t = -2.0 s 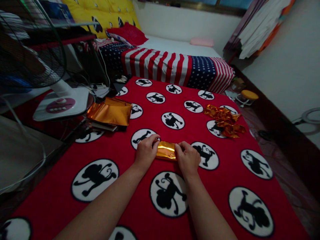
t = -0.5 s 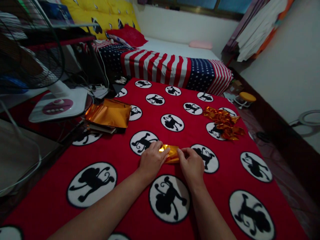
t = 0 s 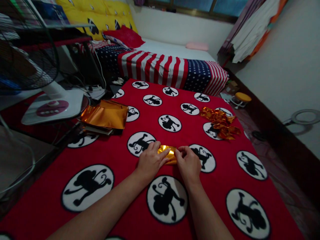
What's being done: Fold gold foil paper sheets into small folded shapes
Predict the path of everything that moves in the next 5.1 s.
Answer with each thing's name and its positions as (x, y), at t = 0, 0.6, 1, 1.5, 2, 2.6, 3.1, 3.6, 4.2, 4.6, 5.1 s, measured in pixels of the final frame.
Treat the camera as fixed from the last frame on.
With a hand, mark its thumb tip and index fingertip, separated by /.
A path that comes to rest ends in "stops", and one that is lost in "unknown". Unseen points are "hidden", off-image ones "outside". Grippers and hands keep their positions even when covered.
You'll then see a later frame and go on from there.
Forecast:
left hand: (167, 159)/(169, 150) (162, 152)/(164, 145) (161, 153)/(163, 146) (160, 158)/(165, 150) (154, 151)/(160, 145) (159, 158)/(165, 148) (159, 158)/(165, 147) (158, 150)/(152, 133) (157, 148)/(157, 150) (158, 148)/(158, 150) (166, 159)/(165, 153)
right hand: (178, 151)/(178, 151) (140, 173)/(161, 147) (140, 174)/(162, 147) (149, 178)/(170, 149) (128, 189)/(154, 149) (181, 161)/(188, 150) (175, 157)/(174, 162) (174, 156)/(177, 163) (180, 151)/(178, 153) (181, 152)/(179, 154) (189, 151)/(187, 153)

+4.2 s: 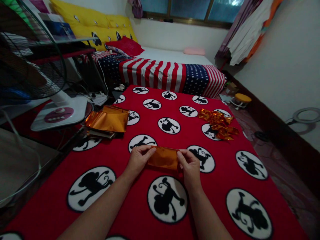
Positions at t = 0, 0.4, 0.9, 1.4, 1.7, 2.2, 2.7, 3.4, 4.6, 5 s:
small gold foil paper sheet: (163, 158) (164, 158) (171, 155) (170, 154) (173, 154) (171, 148) (166, 143) (171, 132) (177, 133) (179, 134)
left hand: (156, 149)/(157, 151) (157, 149)/(157, 152) (165, 159)/(164, 154) (171, 161)/(167, 166) (167, 159)/(166, 166) (163, 155)/(160, 164) (160, 151)/(160, 157) (172, 140)/(168, 140) (166, 136)/(164, 142) (168, 138)/(166, 143)
right hand: (178, 152)/(177, 154) (179, 153)/(178, 155) (187, 151)/(185, 153) (185, 151)/(184, 153) (189, 151)/(188, 152) (165, 156)/(163, 167) (188, 153)/(187, 162) (175, 139)/(175, 147) (182, 141)/(181, 149) (172, 140)/(171, 150)

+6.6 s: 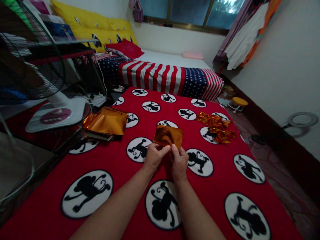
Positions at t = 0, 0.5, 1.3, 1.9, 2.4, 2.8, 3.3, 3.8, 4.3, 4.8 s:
small gold foil paper sheet: (169, 137) (170, 138) (178, 137) (174, 141) (165, 135) (165, 146) (166, 146) (166, 150) (166, 147) (166, 143)
left hand: (171, 146)/(170, 147) (168, 146)/(167, 148) (160, 137)/(162, 141) (169, 144)/(166, 150) (160, 139)/(156, 147) (161, 138)/(161, 138) (161, 138)/(162, 139) (165, 143)/(165, 144) (162, 140)/(162, 142) (157, 135)/(161, 135)
right hand: (174, 146)/(172, 154) (176, 146)/(172, 153) (183, 145)/(181, 152) (171, 147)/(175, 154) (183, 143)/(182, 144) (173, 146)/(174, 151) (175, 146)/(179, 139) (175, 146)/(182, 139) (175, 147)/(182, 139) (176, 149)/(176, 149)

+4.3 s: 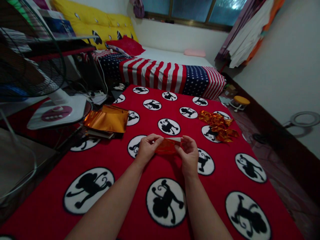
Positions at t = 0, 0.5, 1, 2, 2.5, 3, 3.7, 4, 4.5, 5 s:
left hand: (163, 139)/(163, 140) (158, 133)/(162, 133) (155, 134)/(162, 141) (159, 166)/(164, 155) (163, 161)/(165, 155) (160, 153)/(159, 156) (155, 151)/(156, 156) stops
right hand: (177, 145)/(183, 138) (177, 147)/(177, 147) (181, 152)/(179, 154) (179, 159)/(174, 160) (178, 153)/(177, 154) (178, 155)/(179, 158) (178, 152)/(180, 158) stops

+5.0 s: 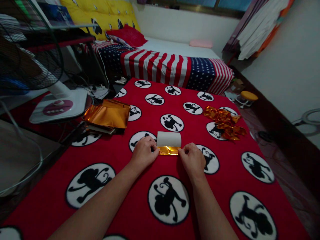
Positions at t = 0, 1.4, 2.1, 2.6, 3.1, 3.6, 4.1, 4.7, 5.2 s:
small gold foil paper sheet: (169, 144) (170, 144) (171, 139) (171, 140) (168, 138) stops
left hand: (157, 148)/(156, 152) (161, 152)/(154, 147) (170, 146)/(167, 141) (170, 146)/(168, 142) (169, 145)/(166, 139) (169, 145)/(165, 138) (168, 146)/(163, 137) (170, 147)/(157, 128) (164, 143)/(158, 134)
right hand: (182, 148)/(183, 154) (180, 149)/(182, 152) (178, 146)/(182, 146) (176, 146)/(176, 146) (175, 147)/(177, 153) (174, 146)/(177, 153) (175, 146)/(177, 153) (171, 146)/(172, 154) (172, 146)/(175, 154)

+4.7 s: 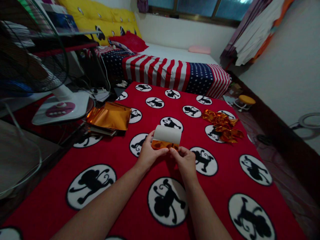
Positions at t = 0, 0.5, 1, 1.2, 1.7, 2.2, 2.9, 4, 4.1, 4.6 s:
small gold foil paper sheet: (166, 138) (167, 139) (167, 140) (166, 140) (167, 140) (167, 141) (167, 141) (166, 144) stops
left hand: (169, 149)/(157, 131) (164, 145)/(158, 136) (163, 144)/(160, 142) (163, 145)/(160, 142) (163, 145)/(159, 140) (162, 144)/(158, 140) (161, 143)/(157, 138) (156, 146)/(156, 139) (157, 147)/(162, 147) (167, 153)/(165, 151)
right hand: (171, 148)/(172, 155) (172, 148)/(174, 155) (170, 150)/(174, 155) (171, 149)/(173, 154) (174, 147)/(175, 154) (175, 147)/(175, 155) (174, 148)/(175, 156) (175, 151)/(178, 153) stops

